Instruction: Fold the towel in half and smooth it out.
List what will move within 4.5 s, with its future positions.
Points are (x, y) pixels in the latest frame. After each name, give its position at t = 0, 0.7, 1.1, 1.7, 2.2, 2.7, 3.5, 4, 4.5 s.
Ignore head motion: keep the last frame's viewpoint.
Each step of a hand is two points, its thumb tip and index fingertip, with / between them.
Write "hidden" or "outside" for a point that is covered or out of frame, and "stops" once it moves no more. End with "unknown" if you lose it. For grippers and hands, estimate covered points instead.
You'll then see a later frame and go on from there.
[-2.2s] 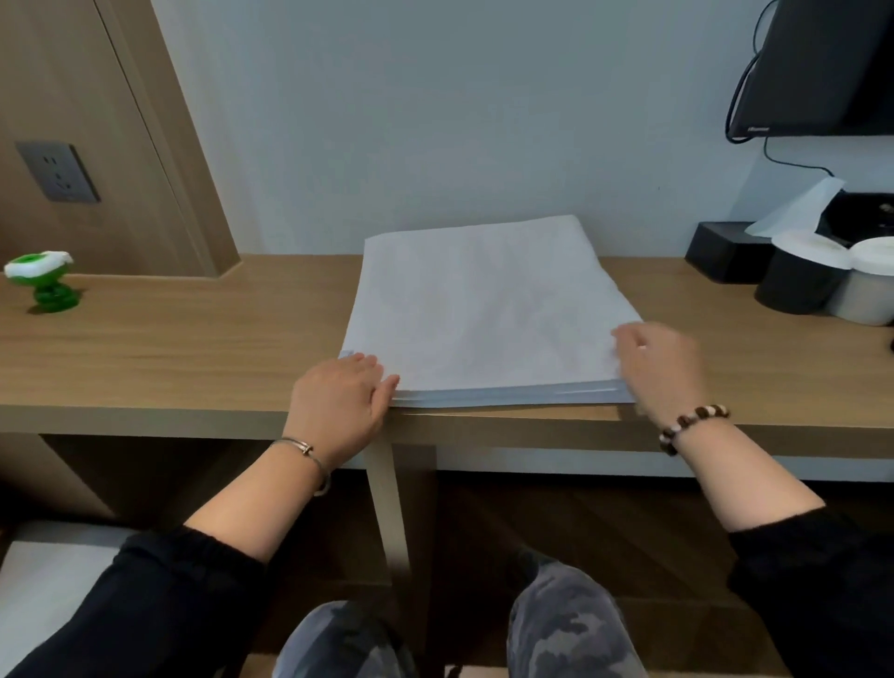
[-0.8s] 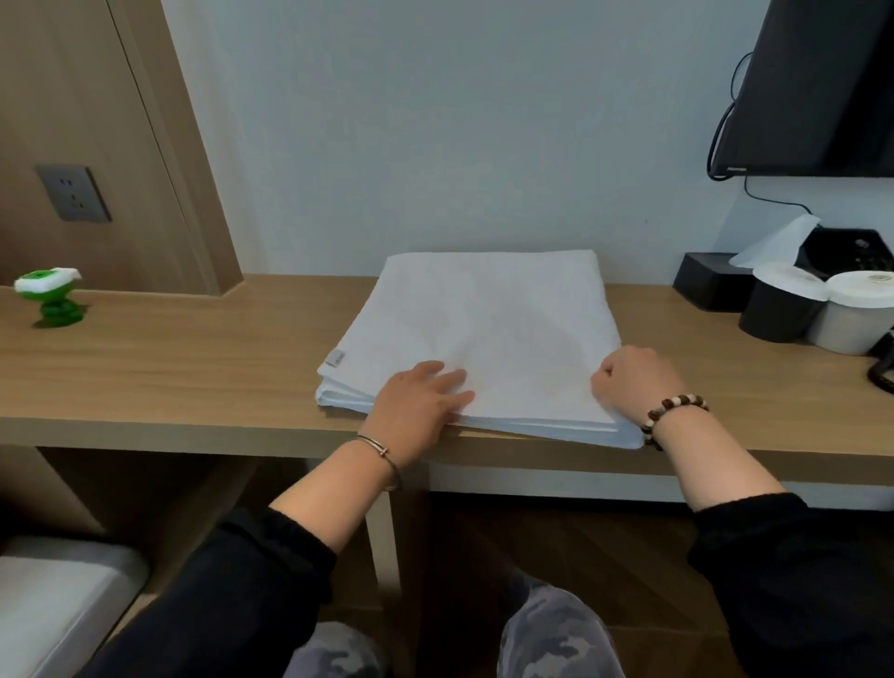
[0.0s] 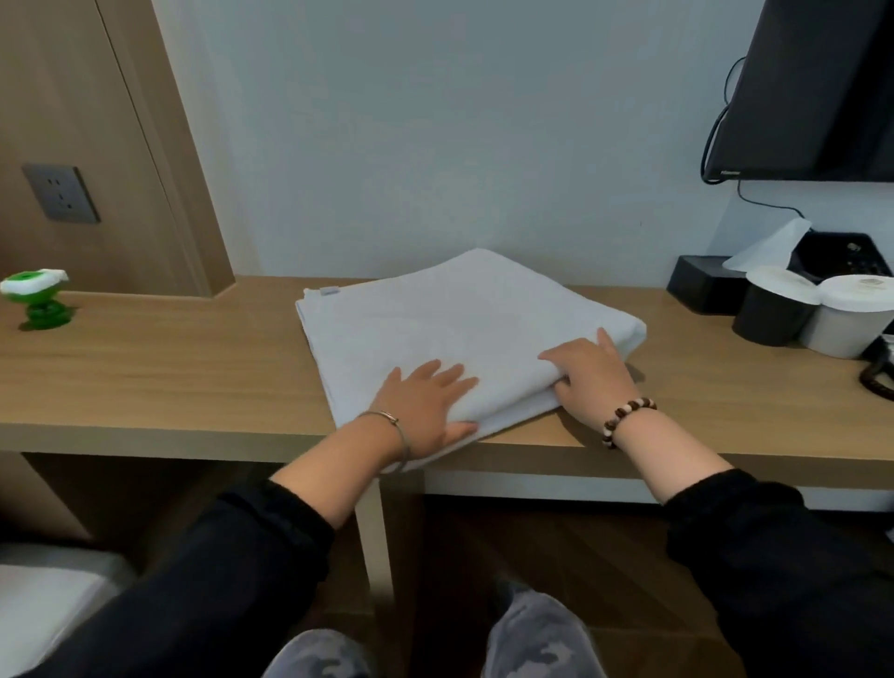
white folded towel: (461, 343) (431, 337) (433, 338) (434, 337) (439, 339) (440, 338) (460, 342) (473, 350) (467, 363)
left hand: (473, 420)/(476, 371) (448, 360)/(446, 346) (454, 372)/(446, 343) (455, 375)/(441, 341) (406, 369)/(399, 343) (266, 384)/(280, 376) (360, 376)/(354, 393) (393, 341)/(383, 342) (401, 336)/(399, 338)
right hand: (559, 372)/(536, 353) (587, 368)/(591, 386) (623, 381)/(602, 364) (576, 356)/(594, 373) (519, 359)/(513, 337) (494, 351)/(495, 357) (453, 367)/(474, 394) (467, 407)/(500, 349) (493, 358)/(497, 341)

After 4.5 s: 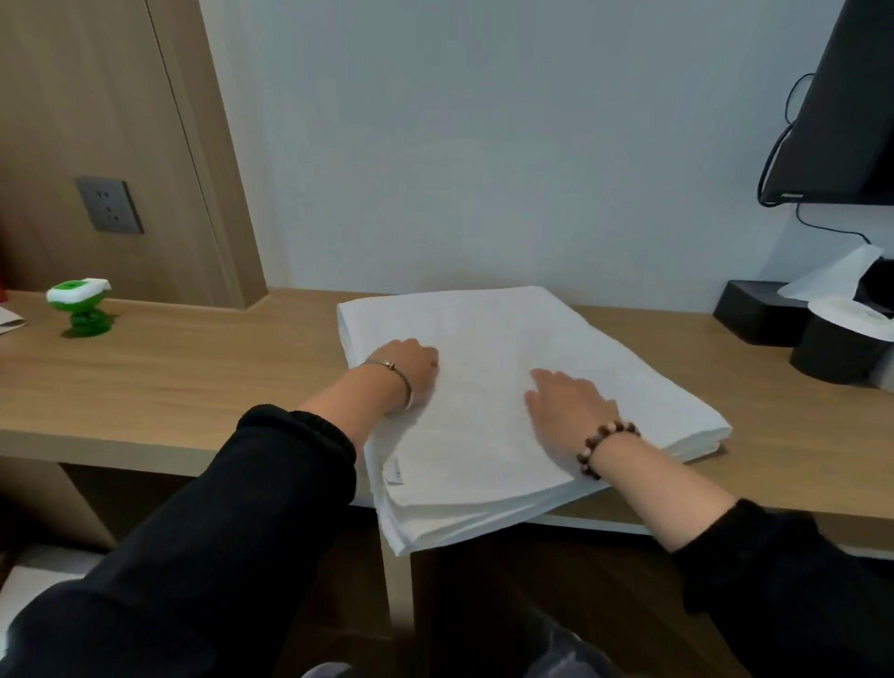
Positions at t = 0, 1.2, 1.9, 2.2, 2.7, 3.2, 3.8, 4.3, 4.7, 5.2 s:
white folded towel: (503, 391) (546, 366) (551, 366) (551, 364) (549, 363) (549, 364) (534, 366) (521, 366) (520, 365) (454, 378)
left hand: (435, 360)/(432, 361) (403, 385)/(398, 359) (417, 405)/(412, 358) (392, 408)/(409, 354) (385, 418)/(415, 387) (375, 423)/(388, 416) (387, 392)/(396, 393) (471, 396)/(469, 366) (441, 367)/(450, 336) (526, 427)/(483, 380)
right hand: (531, 388)/(534, 368) (546, 370)/(538, 356) (485, 398)/(476, 370) (506, 419)/(473, 382) (518, 417)/(473, 380) (515, 422)/(473, 381) (531, 426)/(493, 383) (634, 434)/(619, 389) (586, 433)/(620, 449) (564, 377)/(547, 380)

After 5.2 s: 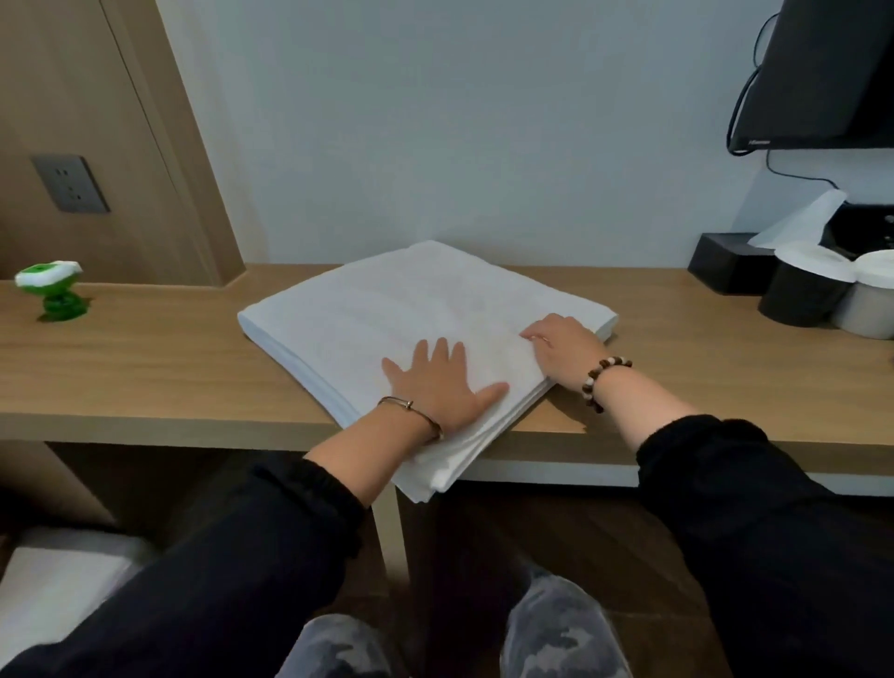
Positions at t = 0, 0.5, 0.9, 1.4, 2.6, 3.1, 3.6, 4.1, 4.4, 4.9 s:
white folded towel: (430, 338) (476, 334) (521, 318) (514, 320) stops
left hand: (501, 380)/(459, 338) (473, 421)/(499, 357) (448, 387)/(452, 339) (386, 398)/(381, 344) (379, 382)/(375, 367) (378, 384)/(372, 362) (379, 358)/(379, 356) (341, 376)/(355, 377) (367, 380)/(355, 385) (431, 341)/(426, 317)
right hand: (538, 331)/(523, 336) (558, 353)/(567, 371) (541, 351)/(536, 337) (409, 373)/(406, 346) (402, 361)/(388, 354) (400, 378)/(391, 370) (439, 373)/(436, 365) (515, 389)/(477, 376) (456, 367)/(467, 376) (481, 344)/(478, 320)

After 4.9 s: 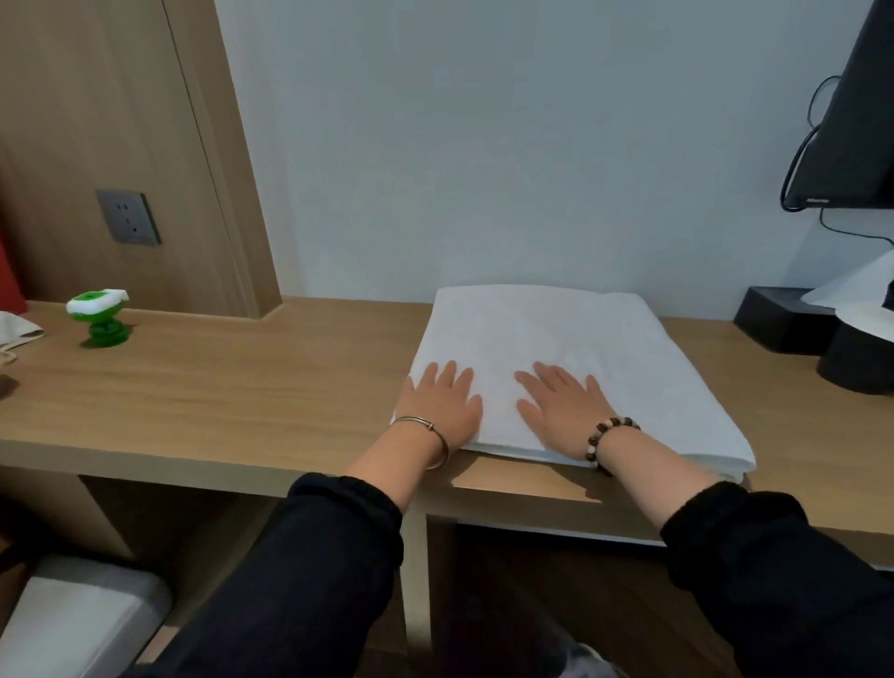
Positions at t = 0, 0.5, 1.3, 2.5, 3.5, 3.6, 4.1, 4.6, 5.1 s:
white folded towel: (556, 370) (507, 392) (485, 399) (452, 389) (457, 404) (458, 401) (465, 388) (528, 378) (517, 385)
left hand: (473, 390)/(467, 364) (415, 365)/(400, 367) (464, 366)/(448, 334) (506, 393)/(490, 362) (463, 342)/(449, 318) (461, 343)/(447, 321) (457, 341)/(438, 324) (476, 339)/(462, 318) (462, 317)/(456, 302)
right hand: (525, 396)/(521, 370) (528, 383)/(542, 403) (592, 361)/(603, 343) (599, 370)/(614, 404) (544, 335)/(561, 315) (533, 330)/(550, 310) (563, 375)/(571, 374) (553, 308)/(525, 292) (539, 326)/(543, 308)

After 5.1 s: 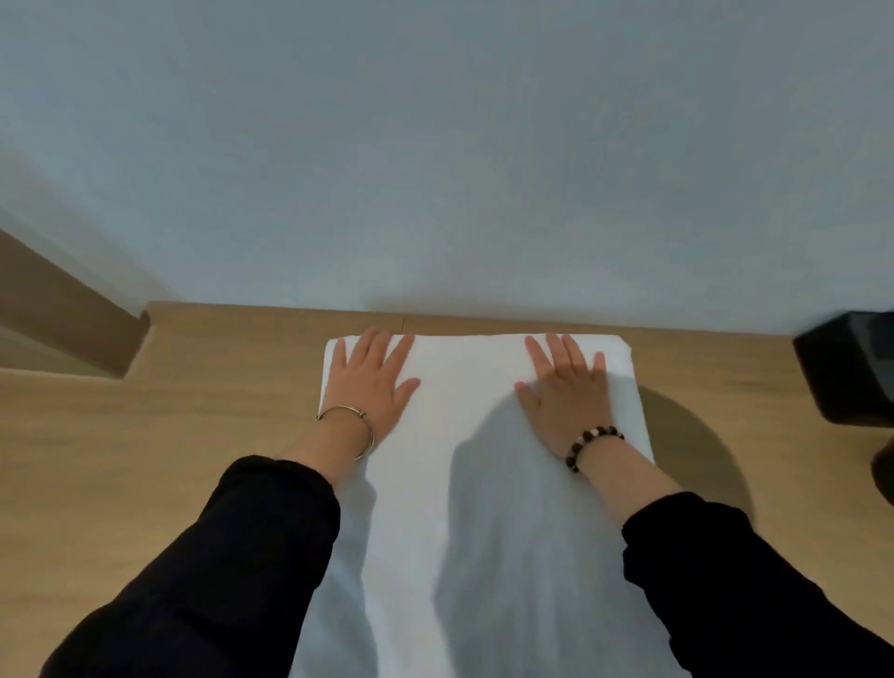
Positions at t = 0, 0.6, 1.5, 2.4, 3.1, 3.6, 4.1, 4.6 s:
white folded towel: (482, 503) (482, 508) (477, 504) (351, 519) (349, 497) (346, 497) (411, 511) (455, 495)
left hand: (410, 374)/(403, 331) (380, 350)/(379, 325) (293, 560)/(324, 537) (421, 492)/(393, 433) (462, 523)/(427, 459) (461, 518)/(426, 458) (357, 476)/(346, 410) (425, 499)/(382, 444)
right hand: (520, 383)/(530, 337) (579, 360)/(583, 345) (622, 576)/(591, 524) (565, 537)/(537, 497) (532, 520)/(508, 488) (518, 466)/(516, 504) (587, 400)/(570, 390) (488, 431)/(478, 379)

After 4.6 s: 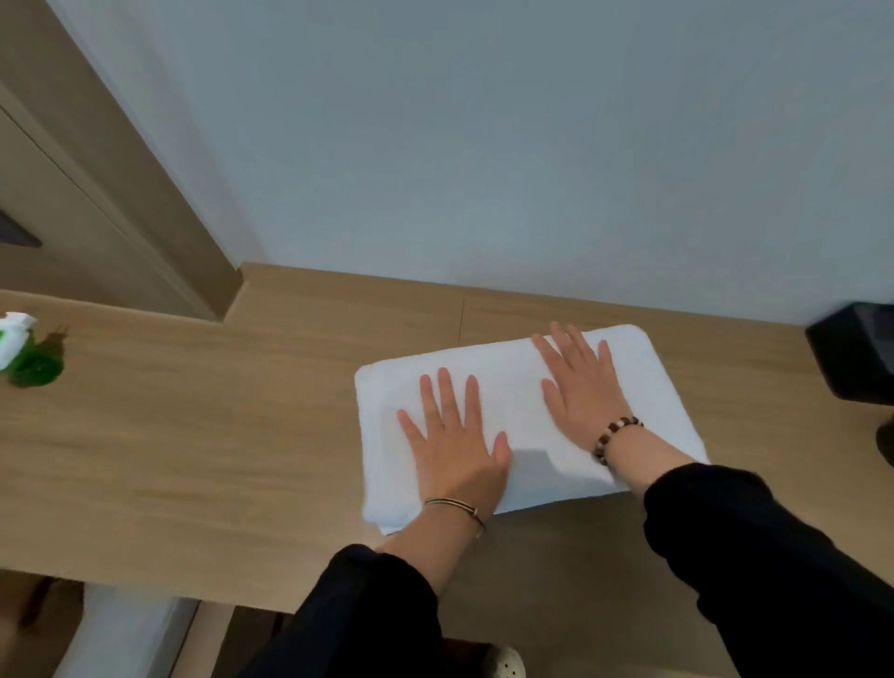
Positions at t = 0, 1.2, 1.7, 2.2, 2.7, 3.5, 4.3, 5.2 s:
white folded towel: (520, 426) (520, 413) (519, 415) (523, 414) (519, 417) (511, 413) (485, 438) (485, 434)
left hand: (496, 426)/(466, 372) (376, 384)/(395, 366) (371, 367)/(388, 375) (401, 376)/(394, 394) (402, 392)/(394, 393) (381, 395)/(394, 363) (419, 436)/(414, 379) (414, 391)/(426, 339)
right hand: (547, 378)/(539, 335) (463, 367)/(467, 338) (465, 371)/(464, 340) (467, 381)/(456, 344) (427, 537)/(412, 471) (500, 427)/(500, 416) (539, 437)/(558, 392) (526, 384)/(510, 320)

